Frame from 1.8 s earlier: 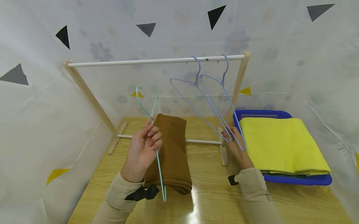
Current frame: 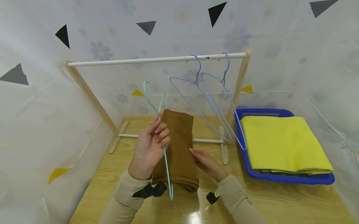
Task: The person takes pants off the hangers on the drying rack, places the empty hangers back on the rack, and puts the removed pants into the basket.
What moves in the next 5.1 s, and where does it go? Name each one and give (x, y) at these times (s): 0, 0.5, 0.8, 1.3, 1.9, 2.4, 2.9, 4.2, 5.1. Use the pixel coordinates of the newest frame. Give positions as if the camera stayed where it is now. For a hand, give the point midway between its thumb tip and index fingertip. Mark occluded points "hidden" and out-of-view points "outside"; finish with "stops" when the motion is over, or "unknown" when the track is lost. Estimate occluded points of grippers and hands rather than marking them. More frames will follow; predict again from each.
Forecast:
mint green wire hanger: (163, 141) (161, 141) (161, 142) (156, 145) (156, 146) (155, 146) (155, 148) (157, 144) (160, 145)
folded brown pants: (177, 151) (177, 151) (177, 151) (175, 148) (176, 145) (176, 146) (177, 144) (179, 139) (181, 134)
left hand: (158, 120) (156, 121) (156, 117) (149, 121) (149, 122) (151, 119) (149, 124) (150, 132) (155, 135)
right hand: (190, 154) (193, 151) (194, 149) (196, 145) (197, 137) (195, 138) (197, 134) (195, 128) (198, 125)

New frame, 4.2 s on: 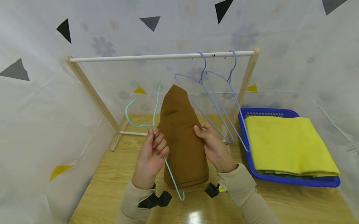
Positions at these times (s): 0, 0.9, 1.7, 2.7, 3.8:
folded brown pants: (183, 139) (185, 134) (191, 126) (195, 121) (191, 121)
left hand: (153, 131) (158, 135) (160, 136) (162, 137) (155, 129)
right hand: (199, 128) (203, 125) (210, 117) (218, 112) (214, 112)

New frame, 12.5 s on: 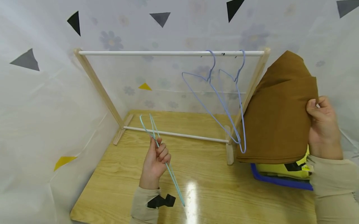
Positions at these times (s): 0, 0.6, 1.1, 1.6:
folded brown pants: (279, 113) (279, 110) (279, 116) (288, 122)
right hand: (313, 103) (313, 101) (314, 105) (325, 112)

